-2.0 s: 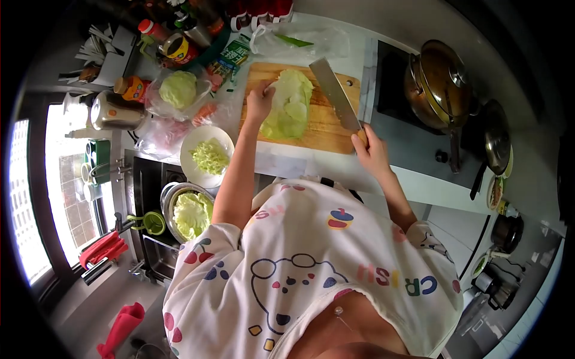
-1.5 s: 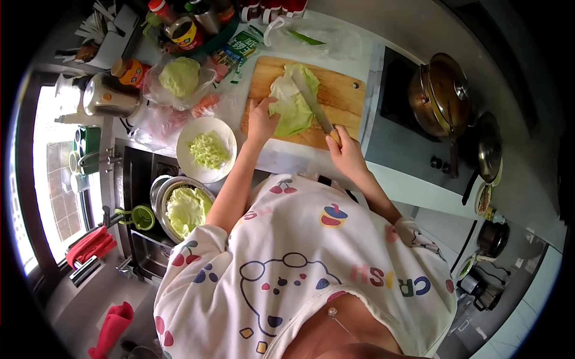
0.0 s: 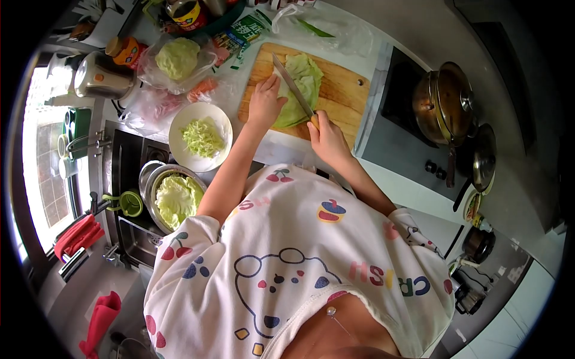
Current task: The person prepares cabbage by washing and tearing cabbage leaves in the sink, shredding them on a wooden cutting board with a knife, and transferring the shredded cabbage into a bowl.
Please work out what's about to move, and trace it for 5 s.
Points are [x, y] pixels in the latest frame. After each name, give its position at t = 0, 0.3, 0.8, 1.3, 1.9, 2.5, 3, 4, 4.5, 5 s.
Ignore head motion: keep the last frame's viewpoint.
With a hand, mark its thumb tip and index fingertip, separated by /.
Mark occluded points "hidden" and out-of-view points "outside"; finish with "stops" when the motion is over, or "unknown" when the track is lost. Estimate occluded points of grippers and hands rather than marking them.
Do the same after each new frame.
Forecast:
cleaver with wooden handle: [296, 92] [295, 89] [295, 87] [305, 98] [337, 104] [354, 112] [349, 113] [328, 99] [319, 95] [318, 95]
stack of cabbage leaves: [298, 91] [298, 90] [299, 89] [295, 92] [300, 86] [309, 84] [296, 74] [293, 103] stops
left hand: [284, 100]/[279, 78] [283, 100]/[278, 78] [284, 100]/[279, 79] [285, 99]/[267, 78] [297, 80]/[292, 67] [304, 84]/[283, 69] [287, 81]/[294, 69] [312, 114]/[316, 110] stops
right hand: [310, 125]/[317, 116] [310, 123]/[318, 117] [306, 119]/[314, 112] [318, 133]/[326, 128] [342, 146]/[349, 141] [354, 149]/[359, 145] [349, 147]/[356, 145] [345, 126]/[345, 118] [336, 119]/[338, 113] [335, 120]/[337, 114]

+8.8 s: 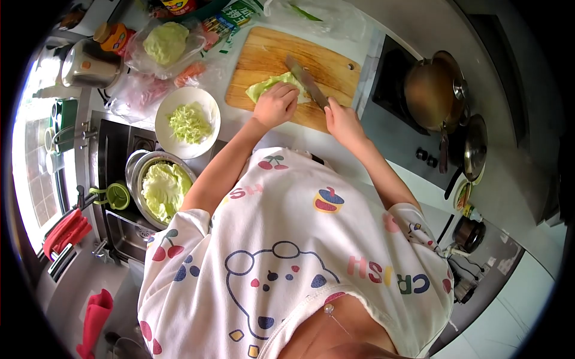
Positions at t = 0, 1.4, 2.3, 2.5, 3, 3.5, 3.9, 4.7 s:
cleaver with wooden handle: [308, 83] [300, 73] [302, 80] [311, 75] [304, 84] [309, 73] [303, 83] [307, 82]
right hand: [327, 108]/[329, 102] [316, 99]/[320, 93] [318, 104]/[322, 98] [319, 98]/[324, 96] [323, 109]/[327, 104] [319, 97]/[323, 95] [322, 109]/[326, 103] [326, 107]/[329, 101]

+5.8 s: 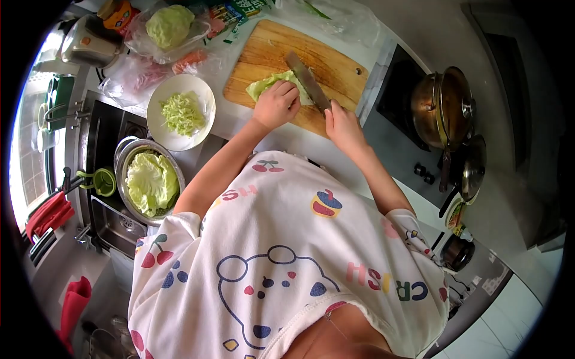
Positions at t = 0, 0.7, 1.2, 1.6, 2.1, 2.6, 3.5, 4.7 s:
cleaver with wooden handle: [308, 83] [304, 73] [309, 86] [304, 76] [308, 83] [304, 81] [318, 84] [320, 79]
right hand: [326, 111]/[330, 105] [320, 101]/[324, 98] [327, 113]/[331, 110] [320, 105]/[324, 102] [326, 111]/[330, 106] [321, 109]/[326, 105] [330, 110]/[334, 107] [331, 106]/[335, 102]

